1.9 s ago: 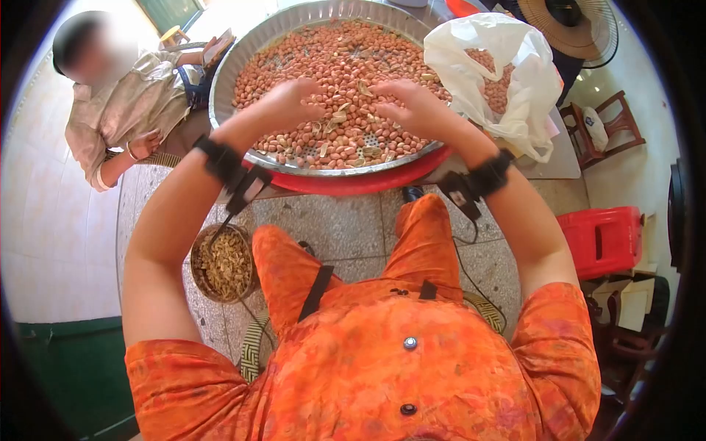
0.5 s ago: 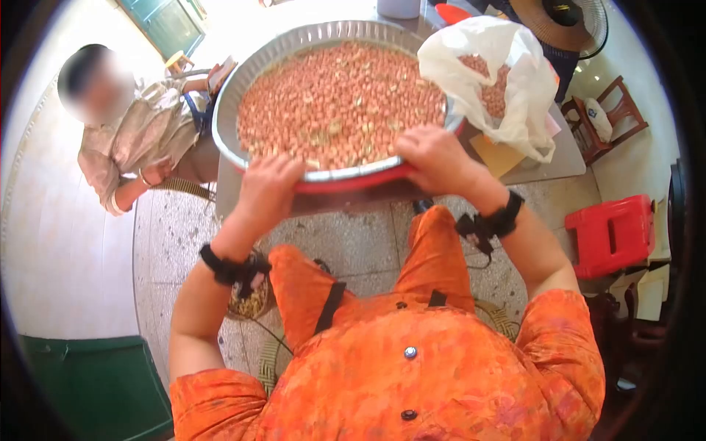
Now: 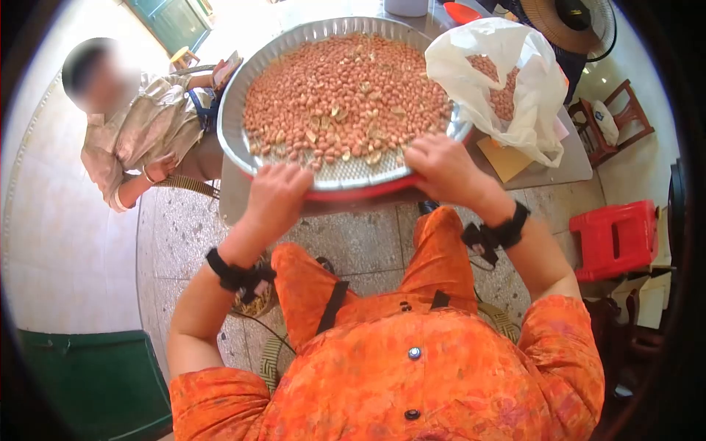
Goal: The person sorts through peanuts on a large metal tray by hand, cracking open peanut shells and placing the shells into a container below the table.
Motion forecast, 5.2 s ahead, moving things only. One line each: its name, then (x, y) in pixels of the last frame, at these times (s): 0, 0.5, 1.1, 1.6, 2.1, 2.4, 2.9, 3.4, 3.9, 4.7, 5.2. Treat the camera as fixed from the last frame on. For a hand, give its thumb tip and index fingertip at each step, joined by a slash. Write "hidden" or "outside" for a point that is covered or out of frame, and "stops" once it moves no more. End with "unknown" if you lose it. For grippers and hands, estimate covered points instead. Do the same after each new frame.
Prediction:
large perforated metal tray of peanuts: (344, 104) (353, 119) (342, 118) stops
red plastic basin: (353, 194) (363, 216) (353, 219) stops
left hand: (296, 192)/(303, 179) (318, 222)/(315, 198) (334, 162)/(333, 160) (346, 100)/(343, 100) (339, 118)/(338, 115) (321, 106)/(318, 104) (343, 99)/(340, 95) (349, 101)/(350, 98) (324, 90)/(325, 85) (314, 87)/(300, 88) (298, 81)/(302, 81)
right hand: (417, 173)/(418, 161) (420, 208)/(420, 182) (389, 147)/(385, 143) (374, 70)/(379, 77) (391, 119)/(388, 112) (380, 87)/(377, 84) (369, 99)/(369, 94) (386, 58)/(383, 60) (376, 105)/(384, 103) (368, 105)/(375, 108) (374, 129)/(385, 123)

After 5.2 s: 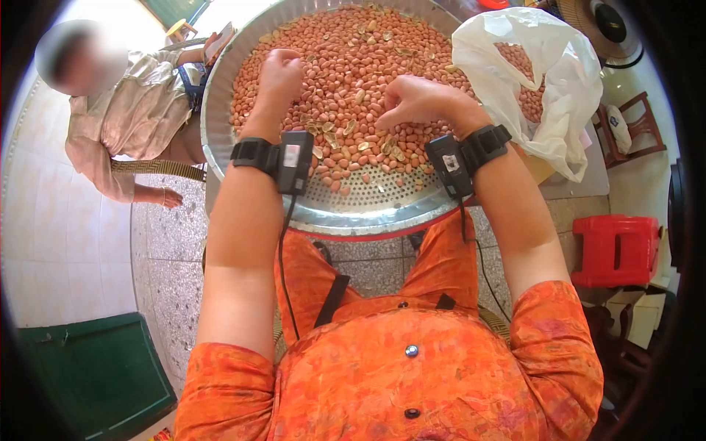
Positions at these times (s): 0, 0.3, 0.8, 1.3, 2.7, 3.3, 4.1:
left hand: (297, 58)/(302, 58) (323, 65)/(313, 68) (302, 42)/(307, 43) (342, 88)/(339, 83) (312, 69)/(300, 82) (314, 107)/(304, 104) (321, 67)/(317, 74)
right hand: (386, 121)/(399, 114) (383, 113)/(391, 109) (394, 98)/(408, 98) (399, 128)/(400, 122) (389, 109)/(394, 105) (419, 28)/(406, 34) (374, 83)/(368, 85)

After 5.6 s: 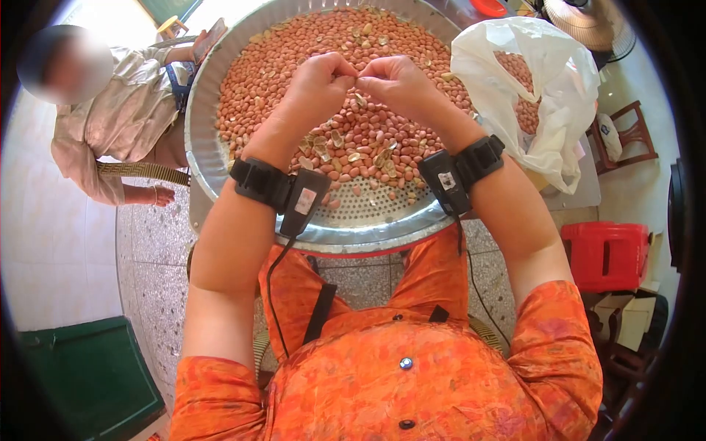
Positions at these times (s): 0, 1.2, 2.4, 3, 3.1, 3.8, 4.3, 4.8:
left hand: (352, 75)/(351, 75) (351, 51)/(357, 52) (328, 70)/(333, 78) (313, 81)/(315, 79) (301, 70)/(303, 67) (317, 60)/(318, 54) (361, 127)/(364, 119) (351, 89)/(345, 82)
right hand: (357, 79)/(360, 86) (378, 51)/(369, 61) (373, 71)/(374, 83) (387, 59)/(381, 64) (393, 48)/(387, 57) (388, 57)/(387, 63) (379, 69)/(385, 77) (371, 78)/(373, 82)

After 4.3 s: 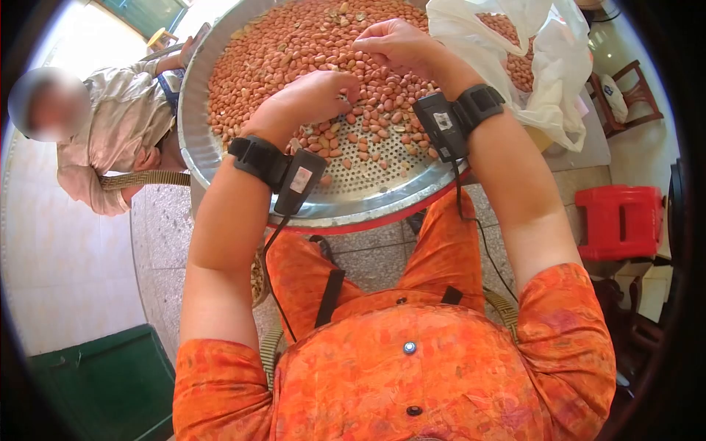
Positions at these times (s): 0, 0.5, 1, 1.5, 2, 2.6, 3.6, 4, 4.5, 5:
handful of peanut shell pieces: hidden hidden hidden hidden (390, 33) hidden (367, 38) (346, 39) hidden hidden
handful of peanut shell pieces: hidden hidden hidden hidden (309, 65) (330, 65) (322, 71) (344, 77) (341, 71) (335, 64)
left hand: (346, 102)/(348, 95) (330, 67)/(324, 62) (339, 41)/(338, 40) (333, 28)/(339, 29) (302, 29)/(326, 43) (322, 29)/(335, 44) (315, 37)/(339, 52) (330, 39)/(356, 51) (334, 35)/(356, 45) (323, 33)/(343, 36)
right hand: (353, 42)/(361, 49) (347, 53)/(352, 57) (344, 42)/(341, 54) (338, 30)/(345, 39) (383, 2)/(369, 12) (366, 10)/(367, 27) (373, 15)/(357, 18) (351, 23)/(337, 12) (361, 12)/(353, 1) (341, 44)/(342, 47)

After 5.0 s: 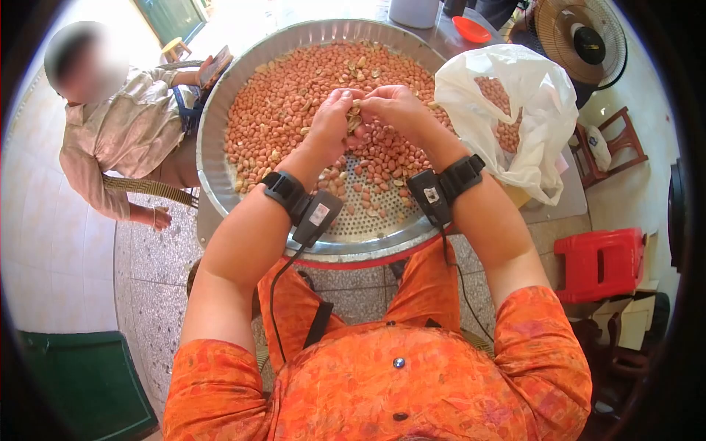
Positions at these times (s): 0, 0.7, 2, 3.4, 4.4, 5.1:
left hand: (348, 89)/(364, 94) (354, 100)/(349, 102) (181, 258)/(179, 260) (326, 156)/(328, 152) (297, 154)/(308, 142) (274, 134)/(280, 129)
right hand: (362, 102)/(361, 104) (356, 120)/(351, 123) (383, 92)/(377, 88) (379, 96)/(377, 91) (379, 104)/(375, 100) (378, 105)/(375, 102)

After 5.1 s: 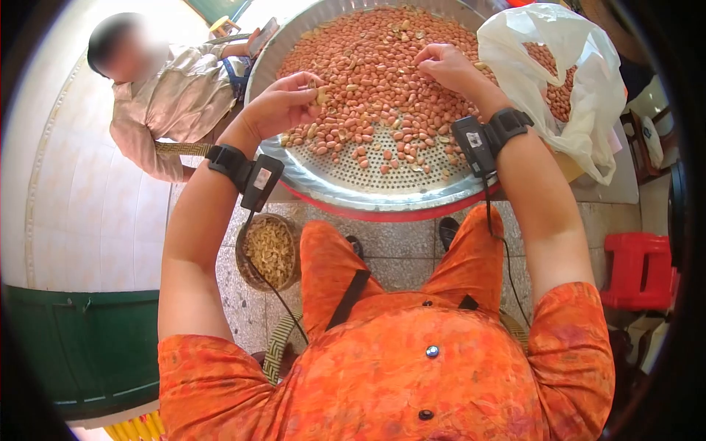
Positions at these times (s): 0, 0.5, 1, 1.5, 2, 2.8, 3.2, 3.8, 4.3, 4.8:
pale peanut shell fragment: (321, 97) (221, 194) hidden hidden hidden hidden hidden hidden hidden hidden
left hand: (314, 87)/(321, 82) (218, 191)/(221, 190) (216, 198)/(217, 199) (296, 134)/(298, 130) (290, 126)/(290, 124) (220, 223)/(217, 219) (200, 179)/(197, 185) (372, 0)/(370, 0) (418, 12)/(407, 6) (462, 19)/(465, 19)
right hand: (422, 63)/(419, 61) (420, 62)/(417, 61) (421, 62)/(415, 61) (418, 63)/(416, 61) (416, 63)/(413, 61) (421, 63)/(417, 62) (443, 44)/(442, 42) (509, 38)/(514, 28) (516, 36)/(525, 32) (482, 39)/(474, 39)

